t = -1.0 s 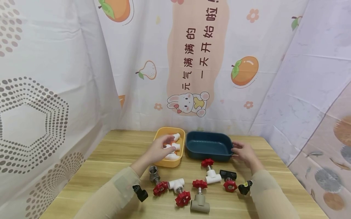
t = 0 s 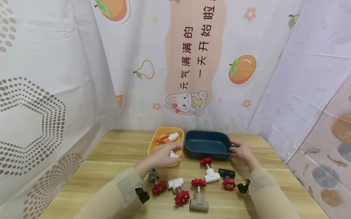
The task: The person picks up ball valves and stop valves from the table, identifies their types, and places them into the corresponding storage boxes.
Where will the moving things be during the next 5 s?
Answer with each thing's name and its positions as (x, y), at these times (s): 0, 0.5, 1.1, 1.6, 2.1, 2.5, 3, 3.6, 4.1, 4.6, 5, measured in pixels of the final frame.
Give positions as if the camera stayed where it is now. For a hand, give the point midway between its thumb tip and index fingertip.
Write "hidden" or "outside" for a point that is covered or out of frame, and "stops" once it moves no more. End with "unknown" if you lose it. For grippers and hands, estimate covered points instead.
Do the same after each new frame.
white plastic stop valve with red handwheel: (178, 190) (178, 190) (178, 190) (178, 190) (180, 190) (179, 190) (181, 190) (182, 182) (180, 168) (178, 164) (179, 161)
left hand: (181, 156) (183, 170) (185, 180) (185, 188) (184, 192) (183, 194) (183, 195) (185, 185) (183, 171) (181, 167) (182, 163)

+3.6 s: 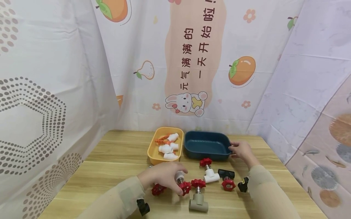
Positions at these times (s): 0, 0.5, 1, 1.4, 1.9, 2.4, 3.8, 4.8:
white plastic stop valve with red handwheel: (182, 182) (179, 168) (178, 164) (179, 161) (180, 156) (180, 148) (182, 132) (189, 129)
left hand: (184, 186) (183, 172) (181, 167) (182, 163) (183, 158) (183, 150) (184, 133) (191, 129)

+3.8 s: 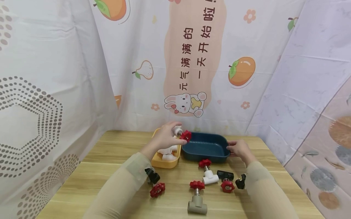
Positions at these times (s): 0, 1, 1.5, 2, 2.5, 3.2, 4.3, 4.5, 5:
white plastic stop valve with red handwheel: (182, 133) (189, 131) (193, 133) (194, 138) (195, 139) (195, 148) stops
left hand: (183, 134) (191, 130) (195, 132) (196, 137) (197, 139) (197, 137) (194, 137) (193, 137) (190, 138)

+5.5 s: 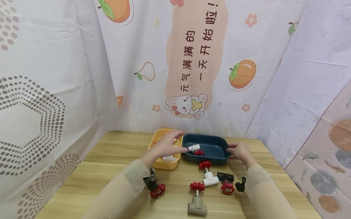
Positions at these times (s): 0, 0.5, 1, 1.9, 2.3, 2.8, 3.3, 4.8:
left hand: (185, 143) (177, 147) (168, 152) (159, 161) (157, 164) (154, 169) (152, 176) (149, 181)

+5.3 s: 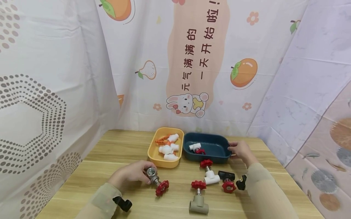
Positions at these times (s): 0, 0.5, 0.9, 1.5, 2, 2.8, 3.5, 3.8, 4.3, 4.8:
steel stop valve with red handwheel: (156, 179) (157, 178) (159, 177) (161, 175) (161, 168) (163, 161) (170, 155) (174, 152) (181, 146) (187, 140)
left hand: (151, 180) (152, 181) (153, 180) (155, 178) (156, 172) (159, 163) (166, 157) (170, 154) (177, 149) (183, 143)

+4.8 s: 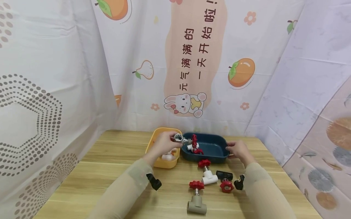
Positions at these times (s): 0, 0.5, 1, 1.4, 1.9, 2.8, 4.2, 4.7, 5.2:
steel stop valve with red handwheel: (185, 140) (190, 136) (193, 135) (193, 135) (194, 134) (196, 141) stops
left hand: (181, 143) (186, 140) (189, 138) (189, 137) (190, 137) (192, 133) (198, 138) (198, 141) (197, 147)

